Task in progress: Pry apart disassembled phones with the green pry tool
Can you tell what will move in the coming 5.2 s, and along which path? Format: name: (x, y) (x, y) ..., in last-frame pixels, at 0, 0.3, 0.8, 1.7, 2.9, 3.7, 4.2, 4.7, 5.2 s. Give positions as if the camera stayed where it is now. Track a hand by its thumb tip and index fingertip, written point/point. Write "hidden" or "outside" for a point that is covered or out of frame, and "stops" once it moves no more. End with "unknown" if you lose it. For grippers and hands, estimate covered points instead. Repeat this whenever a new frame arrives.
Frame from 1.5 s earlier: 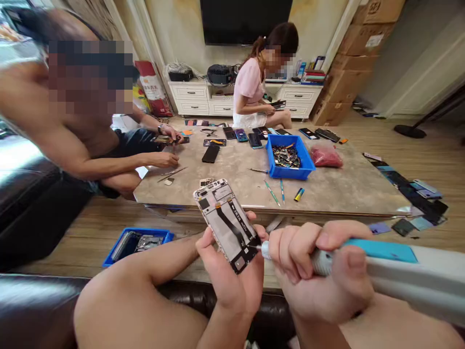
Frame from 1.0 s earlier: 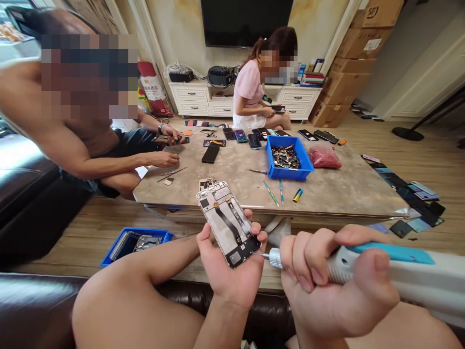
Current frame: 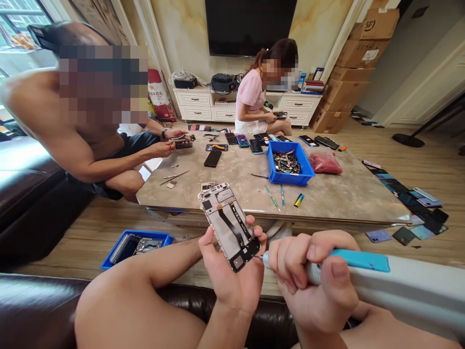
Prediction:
white opened phone chassis: (230, 227) (227, 228) (227, 228) (222, 228) (236, 230) (225, 227) (228, 226) (230, 226) (225, 218)
white electric screwdriver: (374, 278) (376, 265) (374, 265) (356, 253) (348, 247) (372, 254) (359, 247) (358, 245) (364, 231)
black phone speaker module: (245, 255) (242, 257) (241, 256) (236, 255) (247, 255) (239, 255) (242, 254) (243, 253) (239, 241)
black flex cable with white lettering: (240, 221) (238, 224) (237, 224) (232, 223) (244, 225) (234, 222) (238, 221) (240, 222) (234, 212)
left hand: (215, 223)/(236, 216) (212, 224)/(230, 215) (212, 223)/(230, 214) (209, 224)/(226, 214) (222, 219)/(247, 216) (209, 218)/(240, 209) (212, 217)/(239, 209) (215, 217)/(238, 207) (213, 210)/(234, 201)
right hand: (335, 253)/(314, 265) (351, 237)/(334, 240) (347, 235)/(329, 239) (328, 232)/(313, 236) (308, 222)/(300, 235) (343, 225)/(323, 234) (328, 221)/(309, 232) (316, 216)/(304, 232) (379, 209)/(348, 212)

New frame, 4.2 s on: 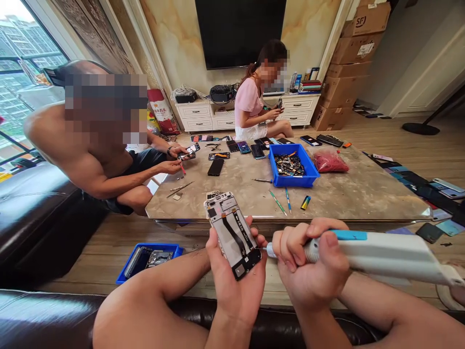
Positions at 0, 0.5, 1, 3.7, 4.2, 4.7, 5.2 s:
white opened phone chassis: (232, 236) (234, 236) (230, 228) (242, 166) (236, 196) (236, 215) (231, 227)
white electric screwdriver: (360, 254) (358, 254) (368, 238) hidden (327, 195) stops
black phone speaker module: (247, 264) (249, 263) (245, 250) (247, 187) (245, 219) (240, 236) (236, 251)
black flex cable with white lettering: (242, 230) (243, 230) (238, 221) (248, 166) (245, 192) (243, 215) (239, 224)
left hand: (216, 228)/(242, 218) (219, 227)/(240, 216) (217, 220)/(238, 209) (226, 159)/(259, 160) (217, 183)/(254, 185) (228, 207)/(250, 214) (220, 214)/(247, 217)
right hand: (326, 228)/(310, 240) (314, 223)/(305, 240) (376, 214)/(348, 217) unknown

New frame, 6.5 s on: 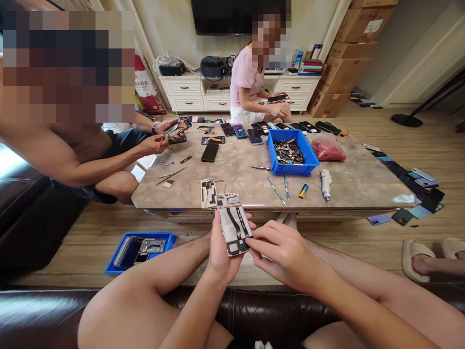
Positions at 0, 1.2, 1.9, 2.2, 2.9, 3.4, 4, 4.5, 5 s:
white opened phone chassis: (235, 226) (200, 220) (222, 224) (224, 229) (223, 228) (225, 224) (225, 227) (230, 230) (234, 231)
green pry tool: (276, 190) (290, 191) (361, 289) (363, 289) (345, 258) (326, 261) (314, 242) (330, 278) (328, 283)
black phone speaker module: (239, 246) (207, 246) (235, 257) (238, 263) (243, 260) (244, 256) (241, 253) (242, 250) (243, 249)
black flex cable with white lettering: (243, 221) (210, 216) (233, 218) (234, 222) (235, 218) (238, 217) (234, 218) (237, 220) (241, 222)
left hand: (225, 214)/(241, 208) (185, 210)/(221, 206) (198, 210)/(242, 200) (197, 213)/(244, 204) (196, 216)/(244, 207) (202, 215)/(244, 207) (204, 214)/(243, 205) (211, 216)/(244, 210) (215, 217)/(247, 212)
right hand: (253, 248)/(246, 246) (271, 195)/(271, 200) (287, 265)/(283, 260) (288, 266)/(282, 264) (288, 253)/(279, 249) (277, 253)/(269, 250) (285, 242)/(276, 240) (278, 266)/(274, 259) (276, 271)/(271, 265)

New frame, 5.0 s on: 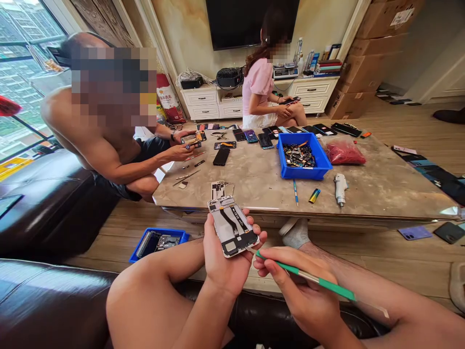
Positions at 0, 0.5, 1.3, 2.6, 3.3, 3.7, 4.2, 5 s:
white opened phone chassis: (233, 227) (235, 229) (231, 228) hidden (224, 227) (223, 226) (234, 226) (276, 235)
green pry tool: (311, 277) (308, 287) (304, 292) (292, 297) (322, 247) (357, 189) (327, 189) (320, 232)
black phone speaker module: (240, 244) (244, 245) (246, 244) hidden (269, 220) (322, 171) hidden hidden
right hand: (267, 264)/(259, 257) (262, 273)/(254, 262) (260, 273)/(252, 268) (258, 263)/(248, 248) (279, 226)/(277, 213) (335, 164)/(330, 169) (311, 177)/(299, 188) (285, 228)/(281, 232)

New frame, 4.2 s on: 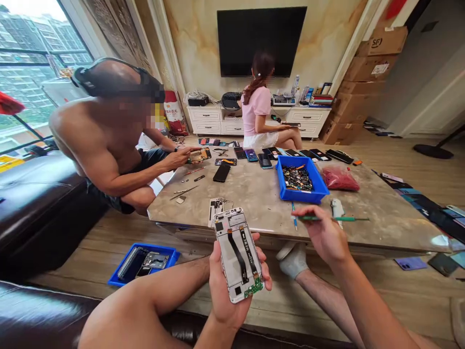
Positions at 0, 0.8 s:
white opened phone chassis: (238, 254) (281, 266)
green pry tool: (331, 219) (326, 266)
left hand: (220, 241)/(256, 236) (277, 284)/(291, 293)
right hand: (314, 206)/(302, 215) (290, 258)/(285, 262)

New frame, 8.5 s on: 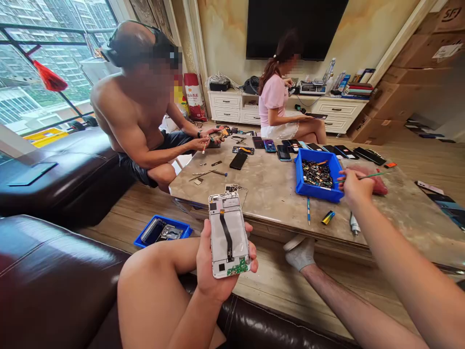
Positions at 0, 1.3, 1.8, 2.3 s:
white opened phone chassis: (229, 235) (246, 245) (240, 240) (239, 241)
green pry tool: (363, 176) (341, 321) (326, 321) (306, 324)
left hand: (213, 219)/(242, 216) (232, 227)/(252, 225) (227, 224)/(250, 228) (226, 230)/(241, 223)
right hand: (338, 162)/(333, 174) (293, 298)/(289, 300) (286, 292)/(273, 293) (273, 281)/(264, 278)

